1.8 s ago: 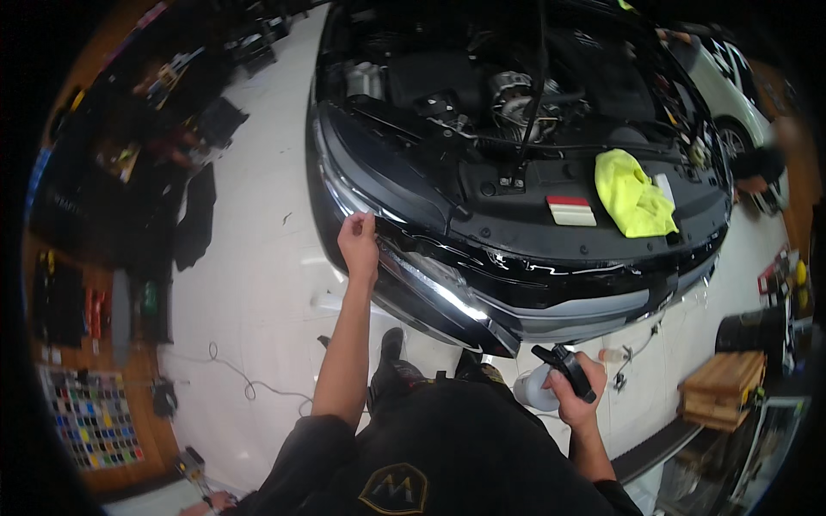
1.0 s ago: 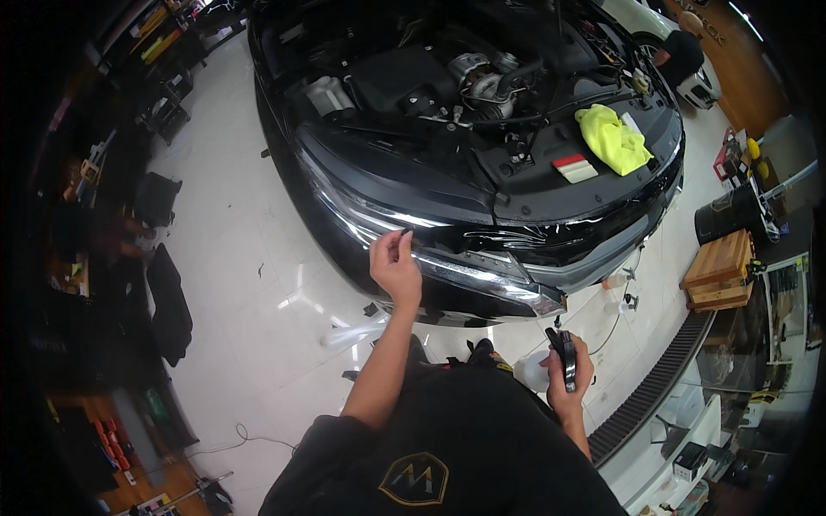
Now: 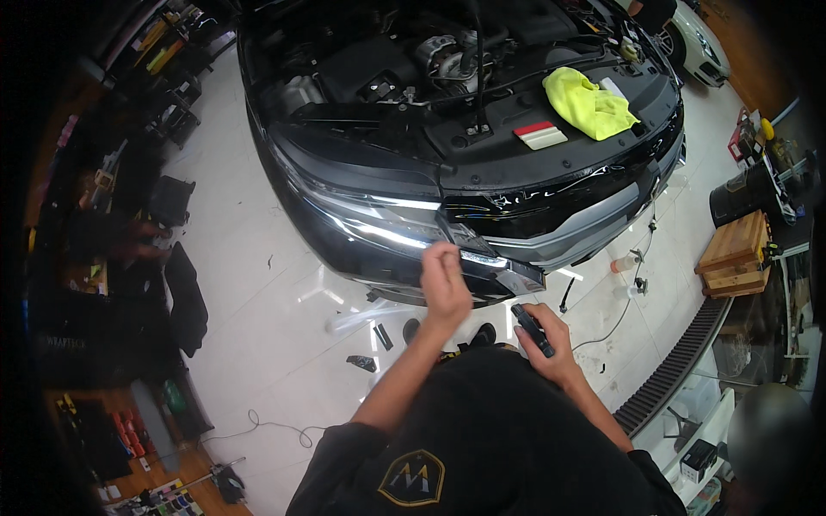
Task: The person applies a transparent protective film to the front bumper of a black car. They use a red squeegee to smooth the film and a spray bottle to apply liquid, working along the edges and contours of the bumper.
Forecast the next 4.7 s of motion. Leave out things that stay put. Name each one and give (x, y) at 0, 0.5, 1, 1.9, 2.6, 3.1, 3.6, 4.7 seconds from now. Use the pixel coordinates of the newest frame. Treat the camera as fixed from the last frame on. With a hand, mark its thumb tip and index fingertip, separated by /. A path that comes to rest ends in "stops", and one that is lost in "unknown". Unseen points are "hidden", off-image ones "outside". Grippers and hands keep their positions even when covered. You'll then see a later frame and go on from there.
translucent spray bottle with black trigger: (530, 335) (509, 341) (450, 325) (495, 343) (512, 348) (518, 329) hidden hidden
glossy black film strip: (462, 232) (485, 218) (539, 230) (439, 220) (411, 215) (436, 231) (435, 254) (452, 229)
left hand: (448, 254)/(453, 247) (501, 205)/(503, 181) (554, 203)/(564, 199) (389, 236)/(397, 199) (354, 225)/(337, 229) (367, 251)/(356, 257) (381, 280)/(371, 269) (443, 218)/(425, 217)
right hand: (518, 332)/(521, 309) (505, 334)/(511, 303) (470, 275)/(487, 259) (502, 335)/(521, 321) (512, 348)/(512, 348) (527, 329)/(530, 320) (458, 247)/(437, 238) (463, 235)/(444, 247)

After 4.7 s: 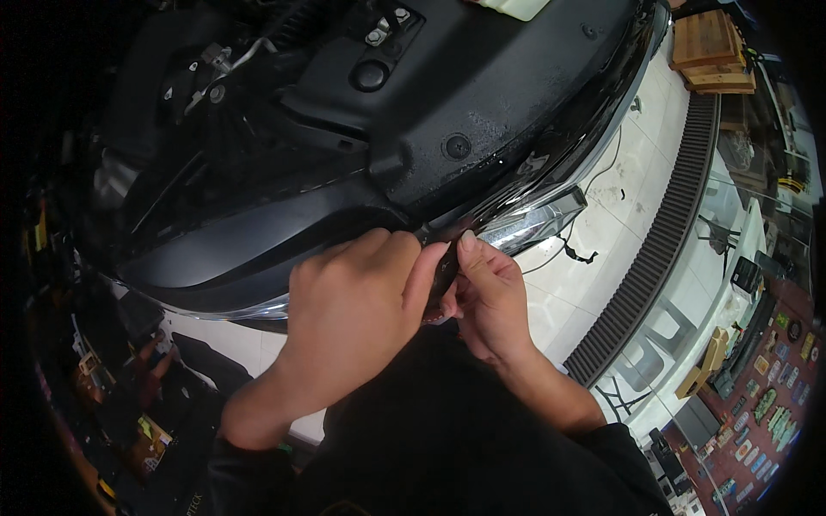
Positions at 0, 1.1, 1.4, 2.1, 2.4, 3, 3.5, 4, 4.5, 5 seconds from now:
glossy black film strip: (452, 245) (443, 234) (437, 234) (460, 200) (460, 191) (455, 199) (451, 207) (455, 189) (300, 176) (202, 128)
all-red squeegee: hidden hidden hidden hidden hidden outside outside outside (558, 263) (533, 246)
left hand: (431, 251)/(401, 273) (418, 234)/(394, 247) (424, 253)/(401, 236) (443, 224)/(392, 219) (425, 234)/(378, 236) (421, 244)/(371, 248) (412, 247)/(361, 253) (416, 225)/(363, 231) (281, 248)/(255, 255) (210, 265)/(186, 269)
right hand: (469, 231)/(450, 266) (457, 232)/(446, 268) (455, 231)/(436, 265) (488, 249)/(498, 271) outside unknown

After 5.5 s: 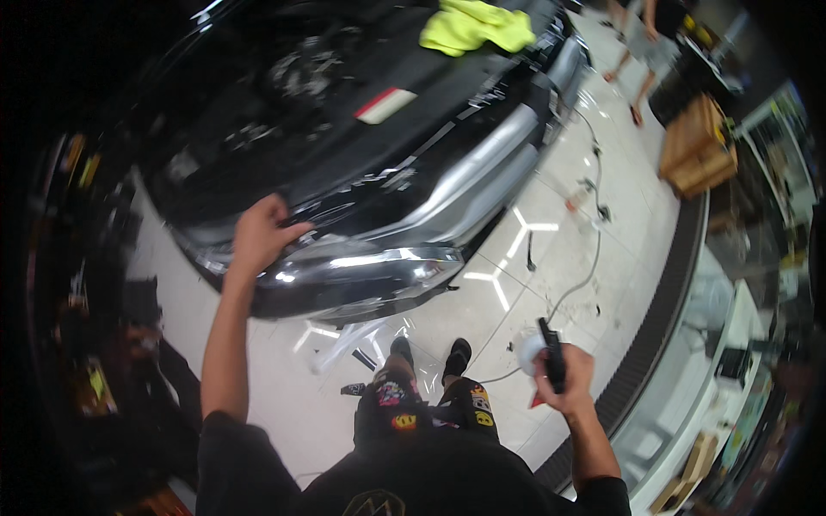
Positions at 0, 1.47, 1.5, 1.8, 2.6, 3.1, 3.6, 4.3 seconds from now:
translucent spray bottle with black trigger: (539, 353) (412, 34) (411, 34) (420, 34) (377, 57) stops
glossy black film strip: (329, 210) (339, 215) (337, 216) (333, 219) (328, 225) (328, 220) (329, 225) (321, 226)
all-red squeegee: (538, 397) (392, 17) (393, 20) (436, 37) (400, 318) (341, 215) (348, 222) (321, 223)
left hand: (306, 228)/(276, 222) (317, 241)/(288, 232) (317, 241)/(288, 232) (313, 241)/(284, 234) (316, 244)/(291, 237) (315, 240)/(297, 235) (310, 244)/(291, 237) (311, 246)/(296, 236)
right hand: (536, 368)/(548, 346) outside outside outside (413, 344)/(418, 335) (402, 253)/(395, 219) (384, 266)/(378, 225) (357, 267)/(348, 223)

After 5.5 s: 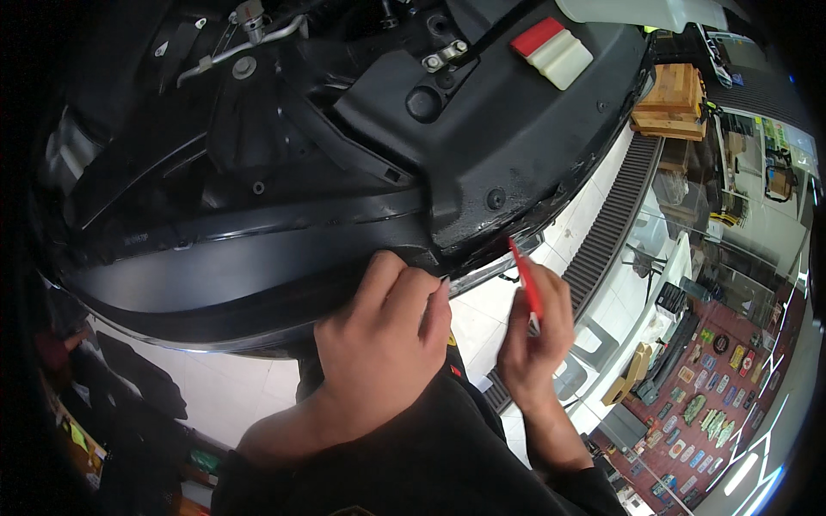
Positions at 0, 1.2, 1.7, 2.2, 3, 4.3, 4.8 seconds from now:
glossy black film strip: (471, 255) (468, 278) (455, 270) (426, 267) (410, 283) (408, 262) (410, 243)
all-red squeegee: (527, 280) (519, 290) (501, 287) (477, 255) (489, 278) (522, 238) (557, 193)
left hand: (436, 290)/(428, 290) (436, 304)/(429, 297) (440, 304)/(431, 303) (446, 345)/(429, 348) (381, 336)/(360, 351) (362, 319)/(341, 334) (361, 307)/(343, 320)
right hand: (524, 299)/(525, 261) (506, 312)/(490, 279) (491, 303)/(481, 266) (487, 280)/(477, 248) (498, 300)/(488, 265) (534, 260)/(536, 234) (575, 217)/(573, 194)

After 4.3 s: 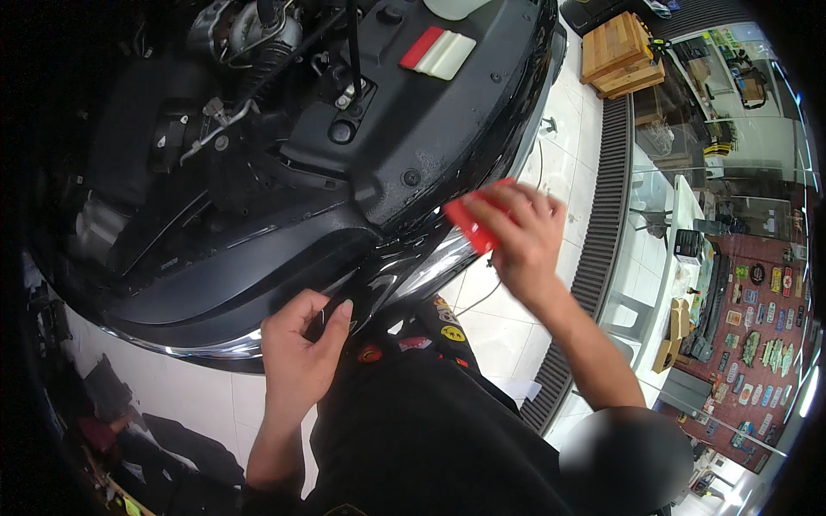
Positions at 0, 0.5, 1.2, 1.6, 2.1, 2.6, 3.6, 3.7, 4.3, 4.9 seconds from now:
glossy black film strip: (387, 264) (386, 249) (360, 265) (430, 210) stops
all-red squeegee: (480, 217) (503, 169) (487, 186) (635, 305) (451, 134) (380, 139) (402, 107) stops
left hand: (344, 306)/(331, 323) (342, 297)/(332, 312) (306, 312)/(289, 315) (360, 316)/(347, 308) (455, 113)/(430, 111) (364, 139)/(321, 174) (514, 158)/(503, 153) (512, 160)/(502, 156) (509, 168)/(493, 165) (510, 175)/(508, 171)
right hand: (489, 228)/(472, 201) (518, 181)/(499, 159) (514, 196)/(491, 164) (657, 299)/(647, 276) (736, 246)/(729, 208) (761, 119)/(759, 117) (507, 110)/(493, 102) (499, 115)/(486, 105) (489, 126)/(479, 116) (515, 140)/(508, 137)

